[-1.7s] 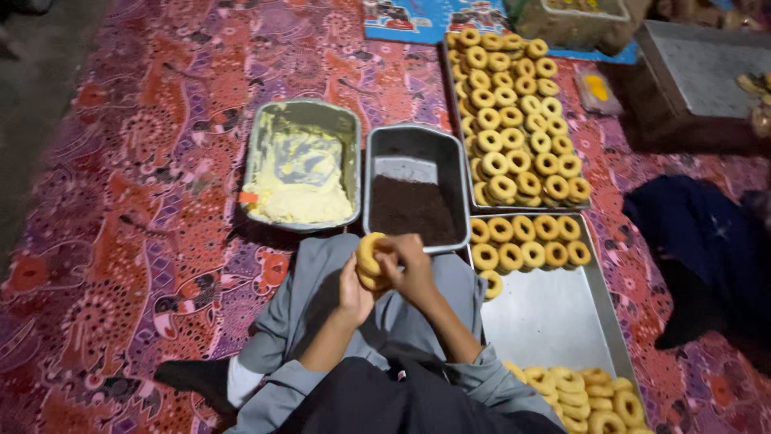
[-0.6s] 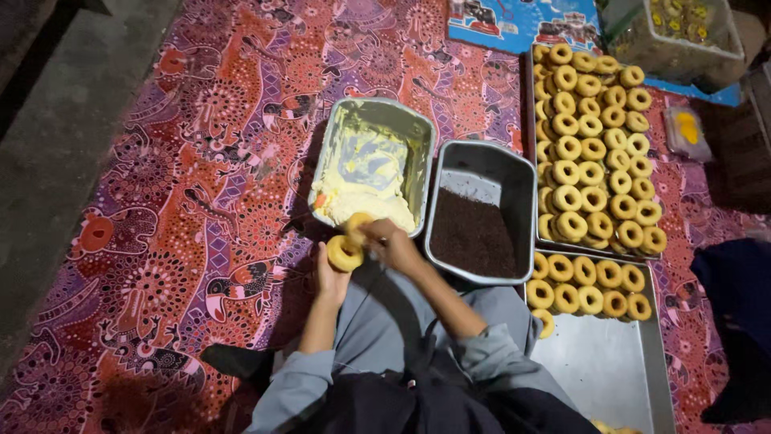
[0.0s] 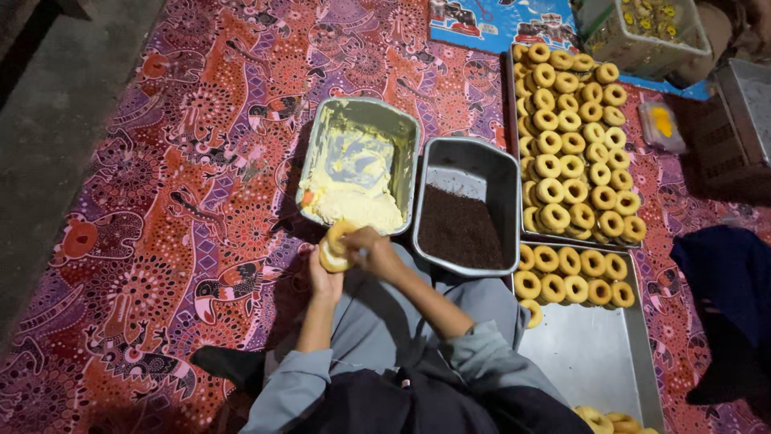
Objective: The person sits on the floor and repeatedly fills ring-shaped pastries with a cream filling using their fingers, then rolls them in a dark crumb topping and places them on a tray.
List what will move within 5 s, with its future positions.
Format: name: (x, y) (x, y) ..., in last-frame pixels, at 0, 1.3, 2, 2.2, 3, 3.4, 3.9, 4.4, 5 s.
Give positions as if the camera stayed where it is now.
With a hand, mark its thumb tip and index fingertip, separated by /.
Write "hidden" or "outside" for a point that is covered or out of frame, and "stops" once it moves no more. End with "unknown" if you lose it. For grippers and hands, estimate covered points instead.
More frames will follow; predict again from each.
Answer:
golden ring pastry: (341, 235) (489, 246) (485, 231) (559, 283) (554, 316) stops
golden ring pastry: (333, 257) (459, 231) (480, 242) (547, 287) hidden hidden hidden hidden hidden
golden ring pastry: hidden hidden hidden hidden hidden hidden (446, 284) (349, 257) (373, 211)
golden ring pastry: hidden hidden hidden hidden hidden hidden (431, 295) (339, 270) (327, 249)
left hand: (313, 247)/(329, 236) (453, 233)/(452, 228) (468, 228)/(472, 228) (465, 235)/(454, 225) (359, 279)/(360, 267) (369, 279)/(377, 269) (421, 258)/(435, 253) (327, 243)/(351, 244) (305, 244)/(327, 237)
right hand: (358, 248)/(350, 237) (507, 249)/(502, 237) (509, 237)/(506, 229) (566, 294)/(575, 285) (543, 359)/(572, 362) (532, 433)/(543, 432) (444, 288)/(452, 270) (363, 282)/(353, 263) (369, 225)/(366, 216)

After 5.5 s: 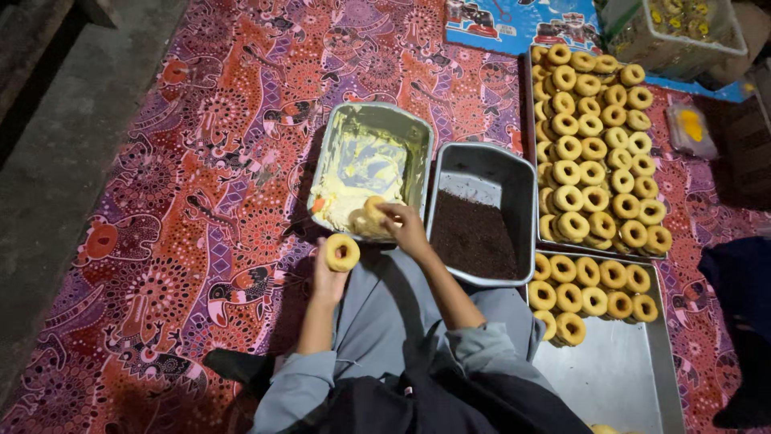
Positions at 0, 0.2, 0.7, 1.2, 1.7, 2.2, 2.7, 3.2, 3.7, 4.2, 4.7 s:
golden ring pastry: (376, 213) (345, 237) (352, 230) (447, 233) (494, 249) (483, 229) (611, 333) (592, 328) stops
golden ring pastry: (341, 252) (336, 252) (339, 251) (406, 246) (459, 232) (477, 236) hidden hidden hidden hidden hidden
golden ring pastry: hidden hidden hidden hidden hidden hidden hidden hidden (529, 315) (421, 253) (370, 215)
golden ring pastry: hidden hidden hidden hidden hidden hidden hidden hidden hidden (382, 266) (332, 259)
left hand: (319, 239)/(337, 236) (318, 245)/(336, 233) (316, 249)/(334, 237) (392, 240)/(404, 235) (457, 229)/(454, 234) (465, 230)/(475, 229) (419, 240)/(415, 229) (427, 250)/(423, 238) (467, 293)/(472, 285) (363, 253)/(386, 244) (310, 249)/(330, 246)
right hand: (381, 219)/(377, 205) (356, 259)/(347, 244) (363, 247)/(355, 237) (452, 240)/(455, 234) (508, 251)/(506, 239) (498, 232)/(497, 225) (630, 324)/(632, 342) (603, 396)/(620, 396) (511, 328)/(522, 306) (438, 254)/(428, 238) (366, 225)/(362, 216)

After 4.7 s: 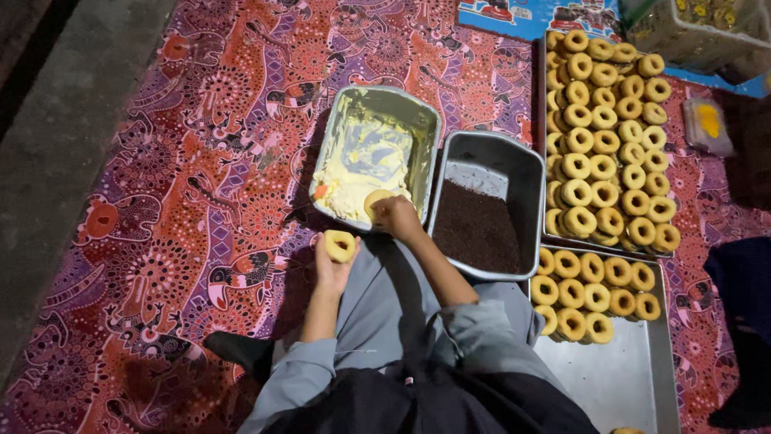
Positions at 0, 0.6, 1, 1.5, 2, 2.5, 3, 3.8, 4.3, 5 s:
golden ring pastry: (381, 204) (360, 209) (378, 210) (489, 236) (476, 217) (594, 278) (619, 315) (616, 323) stops
golden ring pastry: (340, 246) (347, 234) (362, 232) (462, 232) (465, 228) (588, 287) hidden hidden hidden hidden
golden ring pastry: hidden hidden hidden hidden hidden hidden hidden hidden (596, 335) (360, 255)
left hand: (318, 236)/(338, 232) (325, 230)/(346, 222) (343, 231)/(358, 221) (461, 242)/(457, 233) (465, 224)/(477, 223) (486, 230)/(478, 201) (470, 238)/(468, 217) (472, 245)/(468, 226) (498, 275)/(499, 269) (340, 238)/(359, 239)
right hand: (376, 214)/(372, 204) (371, 230)/(365, 219) (390, 227)/(386, 216) (509, 234)/(505, 230) (487, 240)/(488, 226) (618, 289)/(612, 283) (647, 311)/(635, 321) (635, 400)/(652, 410) (585, 333)/(614, 327) (372, 285)/(369, 268)

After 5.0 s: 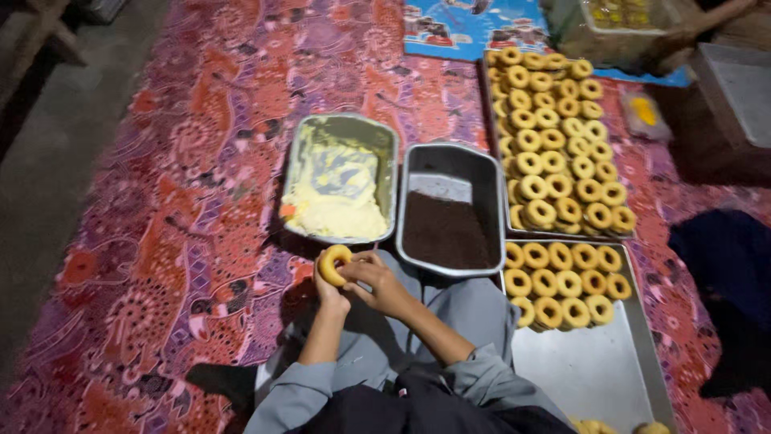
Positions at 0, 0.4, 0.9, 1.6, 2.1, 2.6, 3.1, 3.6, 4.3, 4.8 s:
golden ring pastry: (336, 264) (354, 245) (329, 257) (359, 218) (351, 226) (338, 235) (451, 246) (467, 240) (538, 282) (624, 330)
golden ring pastry: hidden (320, 258) (313, 266) (320, 259) (322, 255) (325, 254) (409, 237) (428, 231) (538, 291) hidden
left hand: (318, 252)/(337, 252) (296, 250)/(316, 242) (303, 261)/(316, 249) (295, 255)/(314, 251) (299, 250)/(316, 240) (304, 248)/(324, 239) (407, 235)/(410, 235) (420, 222)/(429, 223) (442, 232)/(427, 213) (392, 236)/(388, 224)
right hand: (348, 287)/(343, 271) (358, 237)/(350, 225) (319, 257)/(321, 254) (350, 229)/(349, 215) (347, 233)/(342, 221) (350, 248)/(338, 234) (451, 243)/(453, 237) (482, 238)/(478, 226) (560, 283)/(551, 278) (652, 320)/(648, 323)

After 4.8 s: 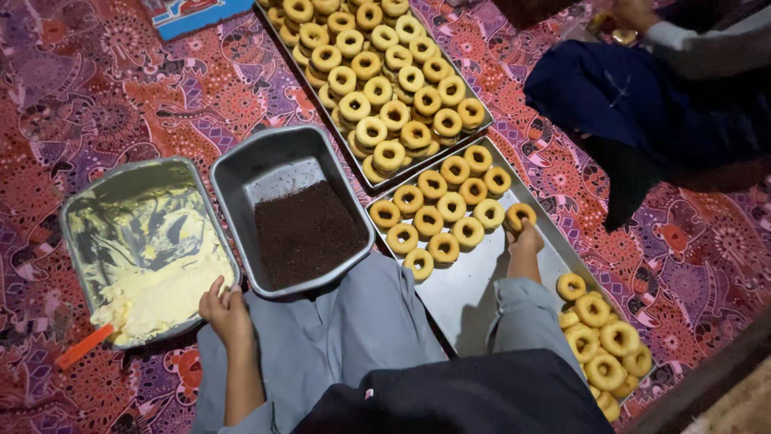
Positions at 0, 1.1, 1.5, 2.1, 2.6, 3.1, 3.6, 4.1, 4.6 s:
golden ring pastry: hidden hidden hidden (460, 280) (259, 300) (180, 353) (177, 302) (180, 302) (158, 323)
golden ring pastry: hidden hidden hidden hidden (233, 328) (173, 388) (152, 365) (163, 356) (171, 353)
golden ring pastry: hidden hidden (557, 287) (530, 288) stops
left hand: (235, 288)/(223, 278) (221, 325)/(220, 313) (219, 335)/(219, 321) (262, 340)/(264, 324) (227, 335)/(214, 319) (152, 400)/(155, 367) (120, 384)/(148, 356) (141, 370)/(152, 346) (141, 370)/(157, 346)
right hand: (527, 210)/(526, 213) (523, 288)/(536, 283) (512, 307)/(521, 296) (440, 287)/(454, 268) (265, 292)/(250, 299) (170, 368)/(161, 350) (172, 328)/(159, 316) (175, 326)/(163, 318) (159, 343)/(138, 337)

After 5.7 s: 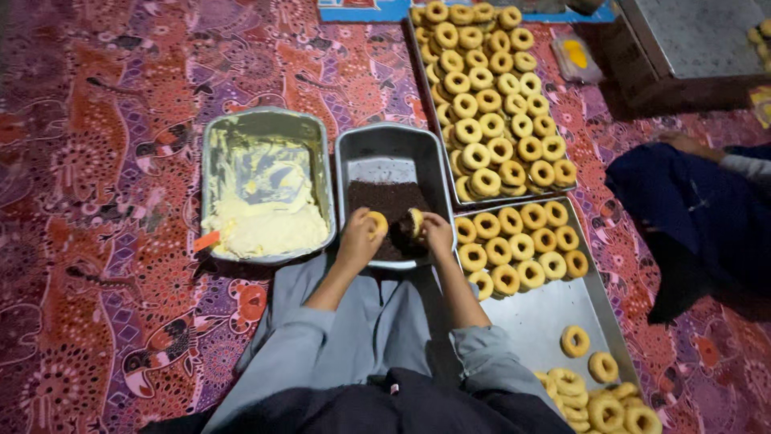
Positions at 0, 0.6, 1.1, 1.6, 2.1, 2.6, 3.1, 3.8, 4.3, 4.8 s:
golden ring pastry: (414, 223) (383, 218) (482, 269) (489, 309) stops
golden ring pastry: (575, 341) (575, 341) (575, 341) (575, 341) (574, 333) (561, 339) (535, 306) (332, 256) (264, 269) (256, 258)
golden ring pastry: (604, 366) (604, 366) (604, 366) (604, 366) (604, 366) hidden hidden (296, 273) (252, 286) (248, 279)
left hand: (379, 233)/(371, 231) (365, 225)/(373, 218) (374, 232)/(366, 221) (365, 247)/(361, 234) (340, 259)/(337, 248) (347, 261)/(347, 253) (373, 278)/(375, 271) (283, 274)/(285, 258) (229, 286)/(242, 273) (224, 279)/(243, 263)
right hand: (423, 221)/(418, 215) (391, 233)/(387, 222) (489, 273)/(495, 270) (501, 293)/(515, 299) (572, 328)/(591, 339) (559, 334)/(579, 325) (545, 309)/(571, 317) (341, 260)/(332, 246) (258, 289)/(249, 275) (259, 274)/(248, 263)

